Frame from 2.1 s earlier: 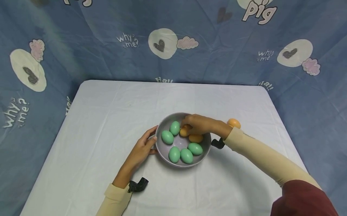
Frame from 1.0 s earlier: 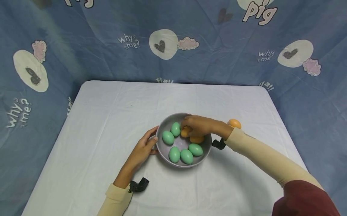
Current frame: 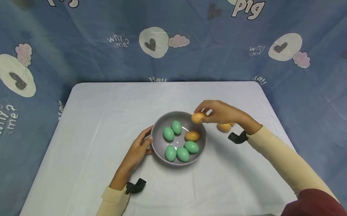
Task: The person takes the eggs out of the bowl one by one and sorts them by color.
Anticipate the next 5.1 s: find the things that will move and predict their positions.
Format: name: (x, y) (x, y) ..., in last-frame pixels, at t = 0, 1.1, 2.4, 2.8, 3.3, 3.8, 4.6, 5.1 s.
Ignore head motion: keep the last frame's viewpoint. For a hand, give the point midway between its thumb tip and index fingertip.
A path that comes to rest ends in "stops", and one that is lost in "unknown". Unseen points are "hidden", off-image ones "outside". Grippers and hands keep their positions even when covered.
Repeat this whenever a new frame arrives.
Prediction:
orange egg: (198, 118) (235, 110) (233, 116) stops
right hand: (193, 118) (229, 109) (227, 114) (227, 115) (228, 109) (218, 109) (197, 118) (187, 126)

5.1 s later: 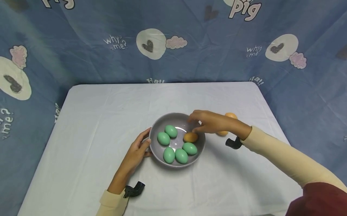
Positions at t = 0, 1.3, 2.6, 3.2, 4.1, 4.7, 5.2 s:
orange egg: (190, 137) (189, 137) (187, 138) (187, 138) (190, 131) (216, 116) (237, 112)
right hand: (186, 127) (178, 137) (182, 141) (180, 142) (183, 133) (209, 117) (229, 112)

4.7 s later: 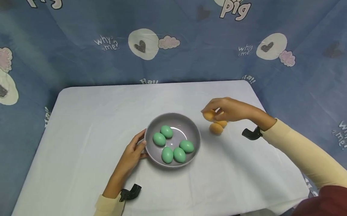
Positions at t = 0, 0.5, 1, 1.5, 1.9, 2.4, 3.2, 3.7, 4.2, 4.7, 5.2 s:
orange egg: (209, 115) (230, 111) (237, 114) (237, 120) (236, 123) (234, 124) (234, 125) stops
right hand: (203, 116) (222, 110) (230, 113) (229, 119) (228, 121) (226, 122) (226, 123) (230, 119) (219, 115) (194, 114) (169, 121)

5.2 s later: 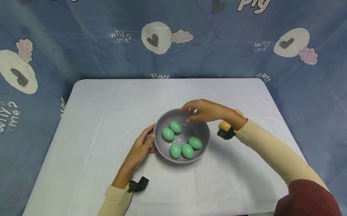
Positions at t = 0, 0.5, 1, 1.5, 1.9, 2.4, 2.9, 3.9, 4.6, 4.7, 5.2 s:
green egg: (175, 127) (175, 127) (175, 127) (175, 127) (175, 127) (175, 128) (175, 128) (181, 123) (212, 115) (219, 114) (240, 123)
right hand: (179, 117) (167, 122) (167, 124) (166, 127) (166, 129) (166, 131) (166, 131) (172, 125) (205, 116) (211, 116) (230, 122)

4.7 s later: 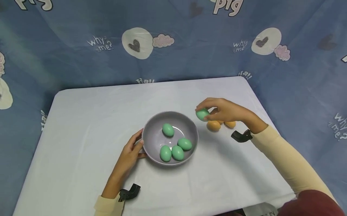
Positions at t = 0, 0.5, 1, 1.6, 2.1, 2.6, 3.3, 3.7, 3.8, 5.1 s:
green egg: (203, 114) (223, 121) (228, 132) (225, 140) (224, 139) (222, 142) stops
right hand: (195, 116) (215, 120) (220, 131) (216, 139) (217, 137) (197, 125) (169, 120) (162, 127) (161, 128) (157, 137)

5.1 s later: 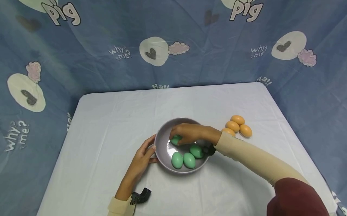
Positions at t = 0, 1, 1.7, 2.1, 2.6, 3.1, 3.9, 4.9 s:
green egg: (176, 139) (184, 133) (195, 123) (203, 122) (220, 122) (240, 129) (249, 141) (246, 145)
right hand: (169, 142) (176, 136) (186, 129) (195, 128) (214, 126) (233, 132) (241, 141) (238, 145)

